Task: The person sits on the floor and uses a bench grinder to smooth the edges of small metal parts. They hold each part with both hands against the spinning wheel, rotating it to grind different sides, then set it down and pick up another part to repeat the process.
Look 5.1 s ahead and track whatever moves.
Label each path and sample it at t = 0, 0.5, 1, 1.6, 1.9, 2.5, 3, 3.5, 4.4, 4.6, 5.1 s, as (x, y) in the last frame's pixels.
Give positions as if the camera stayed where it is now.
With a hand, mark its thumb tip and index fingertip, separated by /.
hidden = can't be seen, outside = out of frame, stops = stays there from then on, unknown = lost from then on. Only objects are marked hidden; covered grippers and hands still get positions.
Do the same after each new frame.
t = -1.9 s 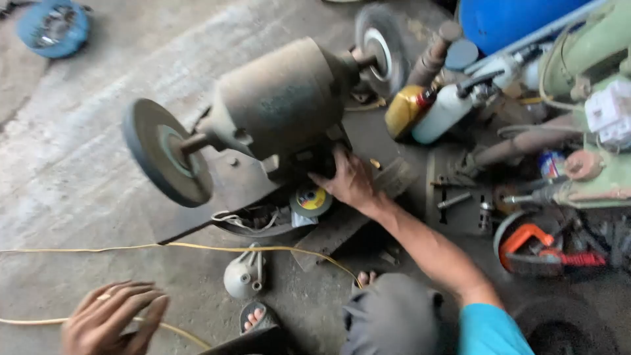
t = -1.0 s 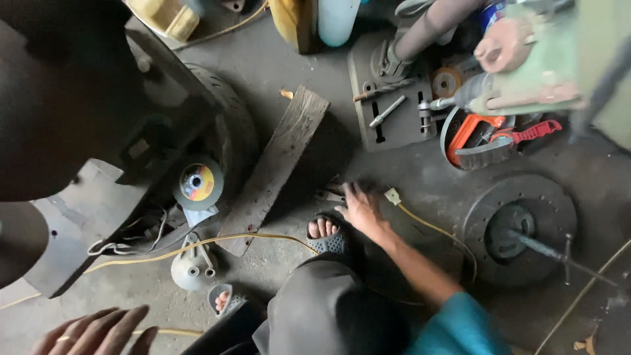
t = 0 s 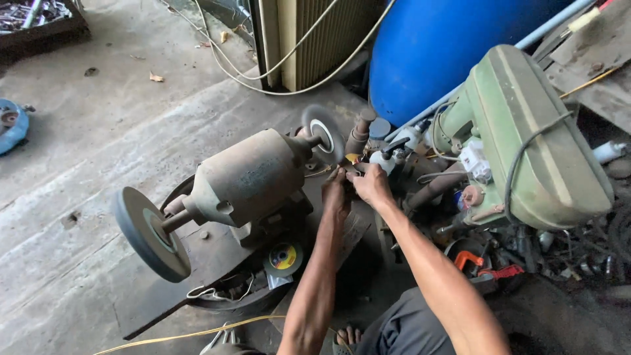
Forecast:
shiny metal lever arm: (350, 170) (340, 179) (340, 174) (342, 179) (339, 178) (336, 176) (342, 181) (333, 171) (340, 166) (335, 166) (335, 175)
left hand: (342, 169)/(344, 164) (329, 177)/(334, 174) (329, 171)/(332, 170) (336, 176)/(337, 174) (331, 172)/(334, 171) (325, 170)/(329, 168) (329, 178)/(333, 179) (318, 168)/(327, 168) (323, 172)/(326, 169) (323, 171)/(326, 169) (333, 182)/(334, 183)
right hand: (349, 173)/(351, 168) (341, 188)/(343, 180) (336, 175)/(342, 166) (338, 191)/(339, 186) (335, 185)/(338, 181) (335, 170)/(339, 175) (347, 165)/(345, 181) (344, 163)/(343, 170) (345, 157)/(347, 151) (338, 156)/(339, 153) (336, 167)/(341, 159)

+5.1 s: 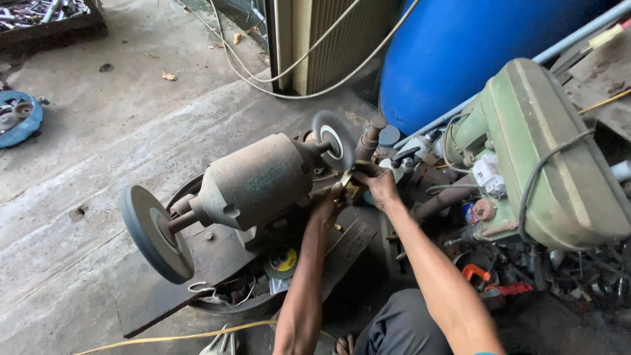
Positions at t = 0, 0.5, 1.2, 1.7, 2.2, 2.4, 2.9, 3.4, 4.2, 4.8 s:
shiny metal lever arm: (346, 177) (344, 180) (350, 173) (346, 188) (344, 193) (335, 186) (344, 221) (354, 260) hidden hidden
small thin metal bolt: hidden hidden hidden hidden hidden hidden hidden (383, 241) (348, 179) (340, 182)
left hand: (343, 184)/(344, 185) (337, 185)/(341, 186) (345, 178)/(346, 174) (343, 192)/(346, 193) (339, 185)/(339, 181) (322, 172)/(321, 170) (365, 228)/(368, 237) (372, 230)/(371, 234) (348, 182)/(350, 179) (335, 179)/(340, 184)
right hand: (348, 170)/(353, 162) (342, 183)/(344, 180) (355, 169)/(361, 165) (354, 188)/(349, 188) (352, 198)/(356, 194) (370, 168)/(371, 164) (374, 305)/(369, 283) (386, 249)/(391, 243) (350, 176)/(352, 173) (342, 184)/(348, 181)

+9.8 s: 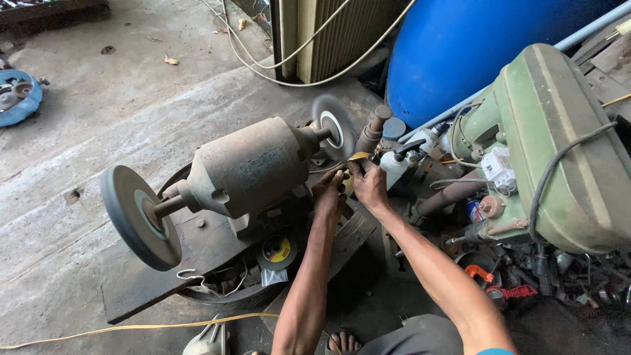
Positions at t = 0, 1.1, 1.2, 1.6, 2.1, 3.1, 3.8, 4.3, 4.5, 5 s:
shiny metal lever arm: hidden (364, 231) (362, 231) (348, 236) (344, 239) hidden (334, 217) stops
small thin metal bolt: (344, 165) (351, 210) (354, 209) hidden hidden hidden hidden hidden hidden hidden
dark flat metal piece: hidden hidden hidden (388, 277) (378, 271) (360, 170) (359, 173) (356, 167) stops
left hand: (341, 171)/(345, 167) (353, 203)/(358, 208) (353, 201)/(360, 209) (348, 195)/(351, 202) (353, 193)/(357, 208) (348, 169)/(351, 171) (344, 174)/(348, 178) (344, 169)/(345, 172) (344, 167)/(345, 169) (341, 173)/(344, 175)
right hand: (348, 160)/(349, 169) (353, 287)/(361, 271) (363, 291)/(363, 276) (379, 283)/(380, 278) (365, 275)/(371, 272) (354, 175)/(360, 176) (346, 168)/(351, 169) (352, 166)/(359, 167) (351, 163)/(358, 165) (346, 170)/(356, 169)

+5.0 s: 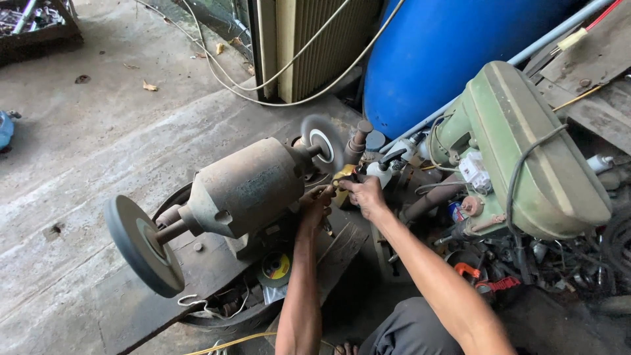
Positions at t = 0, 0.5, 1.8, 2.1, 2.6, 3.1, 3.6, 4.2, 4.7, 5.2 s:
shiny metal lever arm: (328, 228) hidden (330, 224) (338, 210) (341, 219) (344, 230) hidden hidden hidden hidden
left hand: (332, 185)/(335, 187) (332, 182)/(336, 186) (333, 181)/(335, 186) (334, 178)/(333, 183) (331, 185)/(334, 192) (342, 197)/(344, 201) (336, 184)/(340, 193) (328, 180)/(336, 185) (334, 178)/(340, 180) (343, 190)/(342, 193)

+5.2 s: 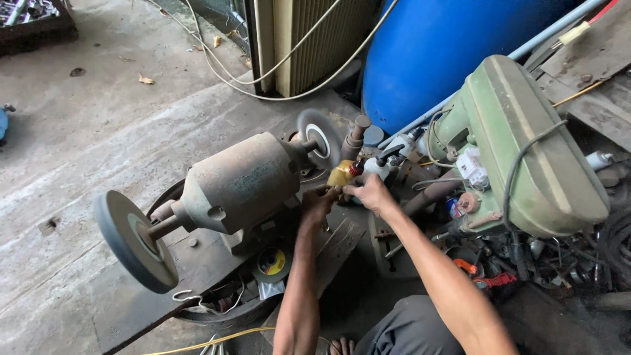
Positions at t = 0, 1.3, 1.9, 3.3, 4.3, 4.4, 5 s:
dark flat metal piece: (350, 184) (344, 176) (338, 170) stops
left hand: (340, 186)/(339, 189) (329, 177)/(333, 179) (323, 170)/(326, 175) (324, 171)/(331, 177) (328, 171)/(331, 172) (325, 173)/(331, 177) (318, 171)/(324, 171)
right hand: (341, 184)/(346, 180) (336, 186)/(338, 179) (333, 172)/(331, 172) (335, 175)/(334, 172) (342, 169)/(342, 164) (339, 171)/(340, 167) (341, 164)/(346, 161)

